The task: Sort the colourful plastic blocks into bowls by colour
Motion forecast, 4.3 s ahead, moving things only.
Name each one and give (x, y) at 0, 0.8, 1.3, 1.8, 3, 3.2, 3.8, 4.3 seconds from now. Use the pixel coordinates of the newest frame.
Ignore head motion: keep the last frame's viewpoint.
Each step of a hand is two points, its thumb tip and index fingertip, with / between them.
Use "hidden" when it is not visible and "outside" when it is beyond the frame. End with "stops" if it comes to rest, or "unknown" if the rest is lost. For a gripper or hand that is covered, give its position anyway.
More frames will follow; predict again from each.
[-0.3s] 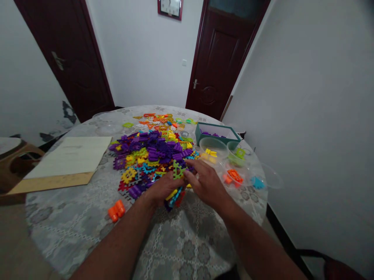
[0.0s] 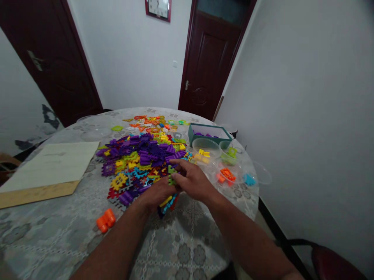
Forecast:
handful of mixed plastic blocks: (167, 203) (162, 186) (159, 178) (163, 176) (170, 179) stops
blue gear pieces: (168, 205) (161, 185) (160, 175) (174, 165) (178, 164) (184, 162) (256, 167) hidden
left hand: (183, 191)/(183, 184) (164, 164)/(167, 166) (153, 164)/(160, 163) (157, 163)/(163, 164) (172, 169)/(175, 164) (169, 168)/(173, 164) stops
right hand: (175, 174)/(169, 163) (206, 158)/(205, 148) (162, 186)/(160, 175) (171, 169)/(173, 168) (179, 164)/(180, 164) (186, 160)/(187, 165) (258, 163)/(259, 165) (222, 174)/(219, 166)

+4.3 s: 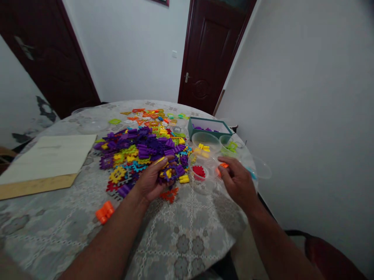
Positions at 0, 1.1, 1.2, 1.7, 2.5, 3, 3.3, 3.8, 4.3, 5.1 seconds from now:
handful of mixed plastic blocks: (168, 173) (161, 171) (161, 172) (167, 175) (168, 174) hidden hidden hidden hidden hidden
yellow double-tube block: hidden (160, 165) (162, 164) (172, 168) hidden hidden hidden hidden hidden hidden
yellow double-tube block: hidden (163, 174) (163, 174) (165, 177) (168, 170) (180, 169) (205, 141) hidden hidden hidden
purple square lattice piece: hidden hidden hidden hidden hidden (166, 180) (162, 176) (164, 175) (176, 172) hidden
left hand: (168, 161)/(171, 158) (159, 159)/(169, 159) (161, 159)/(171, 159) (174, 167)/(178, 161) (170, 175)/(174, 158) (172, 167)/(179, 160) (163, 159)/(175, 159) (165, 158)/(175, 160) (167, 159)/(178, 162) (126, 150)/(134, 151)
right hand: (222, 168)/(218, 161) (212, 125)/(209, 121) (208, 130)/(204, 127) (176, 173)/(169, 164) (188, 167)/(182, 157) (182, 174)/(175, 162) (205, 145)/(203, 135) (177, 173)/(166, 166) (184, 169)/(182, 170) (160, 193)/(150, 182)

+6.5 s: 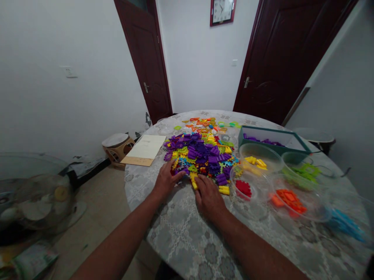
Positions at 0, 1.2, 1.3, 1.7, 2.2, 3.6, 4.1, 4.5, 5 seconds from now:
orange double-tube block: hidden hidden hidden hidden hidden hidden (173, 185) (169, 176) (184, 173)
yellow double-tube block: (194, 181) (190, 188) (190, 189) (190, 189) (190, 189) (190, 189) (191, 186) (183, 185) (184, 183)
bunch of purple, grey and red blocks: hidden hidden hidden hidden hidden hidden hidden (174, 164) (192, 164)
left hand: (184, 173)/(178, 160) (194, 172)/(187, 164) (194, 172)/(188, 165) (193, 174)/(188, 166) (195, 171)/(193, 162) (191, 173)/(190, 162) (186, 169)/(186, 160) (178, 158)/(177, 156) (194, 155)/(196, 157)
right hand: (198, 190)/(194, 178) (193, 194)/(192, 178) (192, 195)/(192, 178) (192, 195)/(191, 179) (192, 195)/(191, 179) (193, 195)/(191, 179) (195, 191)/(195, 178) (197, 186)/(197, 176) (210, 180)/(205, 169)

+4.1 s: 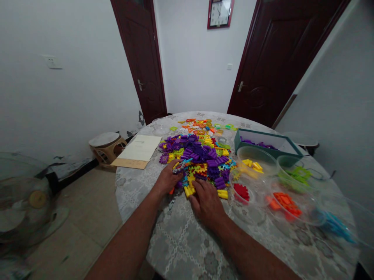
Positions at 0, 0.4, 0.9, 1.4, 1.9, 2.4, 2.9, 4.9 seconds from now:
orange double-tube block: (172, 191) (167, 181) (183, 179) (183, 189) (186, 189) (187, 189) (188, 189) (190, 192)
yellow double-tube block: (189, 191) (181, 189) (182, 188) hidden hidden hidden hidden hidden
bunch of purple, grey and red blocks: hidden (171, 168) (191, 167) (195, 179) (197, 179) (198, 177) (198, 178) (204, 184)
blue toothed ring piece: hidden hidden (197, 145) (212, 163) (226, 164) (335, 186) hidden hidden
red-orange square window piece: hidden hidden hidden (200, 166) (206, 164) (206, 163) (206, 163) (212, 170)
grey gear piece: hidden hidden hidden (197, 188) (199, 188) (201, 186) (201, 187) (208, 193)
left hand: (184, 173)/(184, 163) (177, 161)/(174, 159) (193, 158)/(195, 161) (199, 174)/(203, 170) (203, 176)/(205, 171) (203, 174)/(205, 171) (204, 175)/(205, 170) (209, 179)/(210, 178)
right hand: (193, 196)/(193, 182) (195, 190)/(195, 180) (209, 184)/(205, 173) (223, 176)/(226, 162) (232, 170)/(229, 166) (349, 193)/(347, 187) (358, 210)/(348, 202) (263, 182)/(259, 175)

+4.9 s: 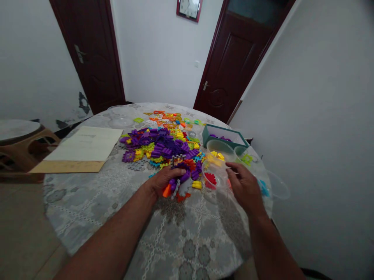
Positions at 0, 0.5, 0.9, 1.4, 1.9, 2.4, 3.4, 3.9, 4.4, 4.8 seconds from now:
red-orange square window piece: (190, 164) (193, 164) (212, 165) (271, 168) (261, 168) (243, 178) (240, 177) stops
red gear piece: hidden hidden (186, 163) (186, 160) (185, 160) (188, 161) (189, 166) (219, 164) (215, 168) (212, 172)
grey gear piece: (186, 187) (185, 188) (184, 184) (185, 182) (184, 182) (188, 183) (186, 190) (186, 188) (187, 180) (194, 178)
left hand: (186, 174)/(186, 172) (187, 174)/(188, 172) (186, 170)/(187, 166) (187, 170)/(185, 166) (187, 170)/(186, 166) (187, 171)/(185, 167) (188, 176)/(190, 172) (188, 173)/(192, 165) (185, 167)/(189, 160) (185, 166)/(186, 158)
right hand: (230, 170)/(227, 164) (196, 167)/(196, 167) (217, 169)/(216, 165) (279, 172)/(279, 168) (269, 171)/(267, 168) (250, 170)/(245, 165) (195, 168)/(192, 169) (222, 164)/(223, 162) (191, 183)/(191, 175) (201, 176)/(199, 169)

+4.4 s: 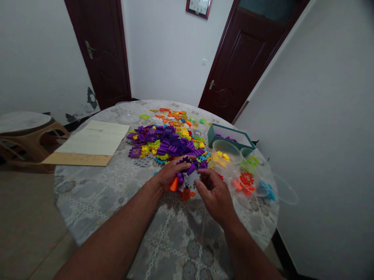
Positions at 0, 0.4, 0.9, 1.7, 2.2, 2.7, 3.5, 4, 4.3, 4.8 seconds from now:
orange double-tube block: (174, 184) (174, 182) (172, 177) (172, 178) (170, 176) (171, 178) (170, 176) (171, 178) (171, 177) (170, 175)
bunch of purple, grey and red blocks: (186, 174) (184, 172) (181, 165) (182, 168) (179, 165) (180, 167) (179, 166) (179, 168) (181, 170) (179, 166)
red gear piece: (222, 169) (219, 173) (215, 178) stops
grey gear piece: (193, 179) (201, 177) (199, 157) (200, 145) hidden hidden hidden hidden hidden hidden
grey lattice piece: hidden (189, 180) (190, 167) (189, 164) (188, 156) (188, 154) (199, 127) hidden hidden hidden
purple double-tube block: hidden hidden hidden hidden hidden hidden hidden (184, 160) (186, 160) (228, 130)
left hand: (192, 165)/(195, 159) (191, 165)/(192, 157) (185, 157)/(184, 150) (185, 157)/(184, 152) (182, 155)/(180, 150) (185, 157)/(184, 152) (181, 158)/(181, 150) (186, 159)/(184, 152) (185, 157)/(184, 152) (176, 146)/(181, 151)
right hand: (197, 182)/(198, 173) (208, 175)/(205, 168) (205, 152)/(202, 149) (203, 143)/(201, 141) (206, 121)/(202, 118) (189, 156)/(185, 150) (199, 127)/(200, 126) (186, 159)/(183, 159) (189, 161)/(189, 160) (226, 131)/(229, 127)

